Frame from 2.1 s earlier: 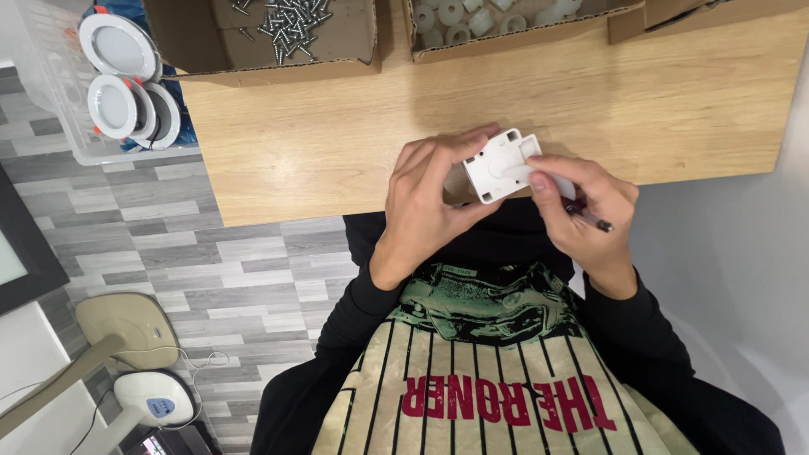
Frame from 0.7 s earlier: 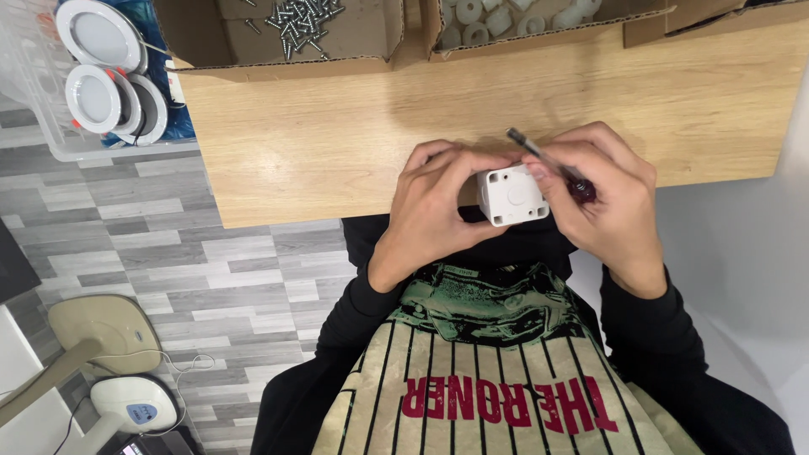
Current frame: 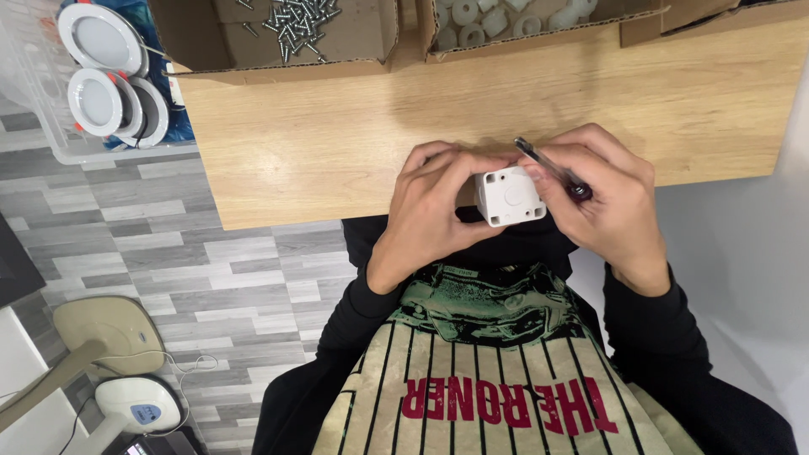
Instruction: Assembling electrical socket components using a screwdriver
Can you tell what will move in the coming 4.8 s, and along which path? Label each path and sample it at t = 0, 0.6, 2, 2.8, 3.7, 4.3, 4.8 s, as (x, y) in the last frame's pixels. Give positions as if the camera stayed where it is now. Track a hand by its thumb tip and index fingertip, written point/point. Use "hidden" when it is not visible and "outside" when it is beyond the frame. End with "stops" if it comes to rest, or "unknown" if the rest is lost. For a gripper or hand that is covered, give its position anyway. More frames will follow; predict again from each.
screwdriver with red-orange handle: (559, 172) (561, 167) (565, 177) (537, 195) (532, 197) (601, 187) (581, 161)
right hand: (528, 166)/(536, 156) (530, 163)/(527, 156) (532, 171)/(541, 158) (520, 171)/(513, 169) (517, 168)/(515, 161) (544, 171)/(540, 161) (531, 174)/(537, 149)

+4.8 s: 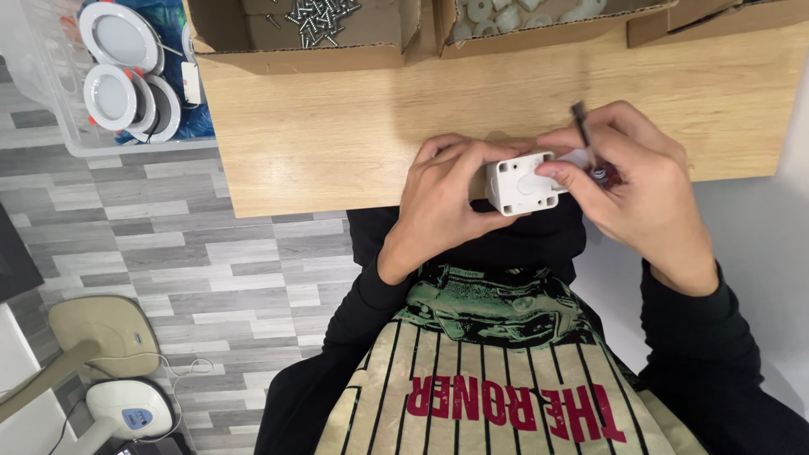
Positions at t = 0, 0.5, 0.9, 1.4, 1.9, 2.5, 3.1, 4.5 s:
screwdriver with red-orange handle: (593, 152) (587, 182) (569, 186) (568, 186) (566, 186) stops
right hand: (543, 164)/(549, 140) (561, 169)/(558, 155) (530, 168)/(536, 155) (529, 167)/(534, 159) (526, 170)/(533, 163) (526, 166)/(533, 160) (525, 169)/(542, 169) (527, 172)/(539, 170)

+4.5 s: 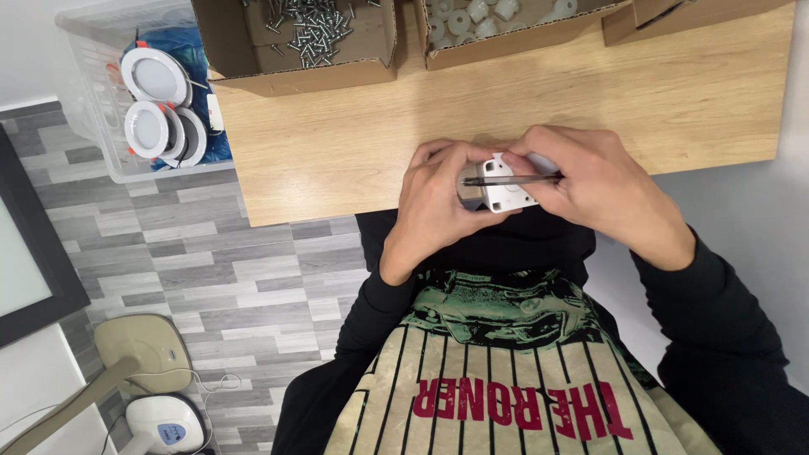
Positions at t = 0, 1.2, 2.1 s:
white plastic socket housing: (507, 182) (508, 202) outside
screwdriver with red-orange handle: (544, 178) (621, 116) (628, 113)
left hand: (514, 211)/(490, 162) (522, 239)/(516, 154) outside
right hand: (510, 168)/(522, 165) (573, 105)/(563, 95) (570, 95)/(583, 95)

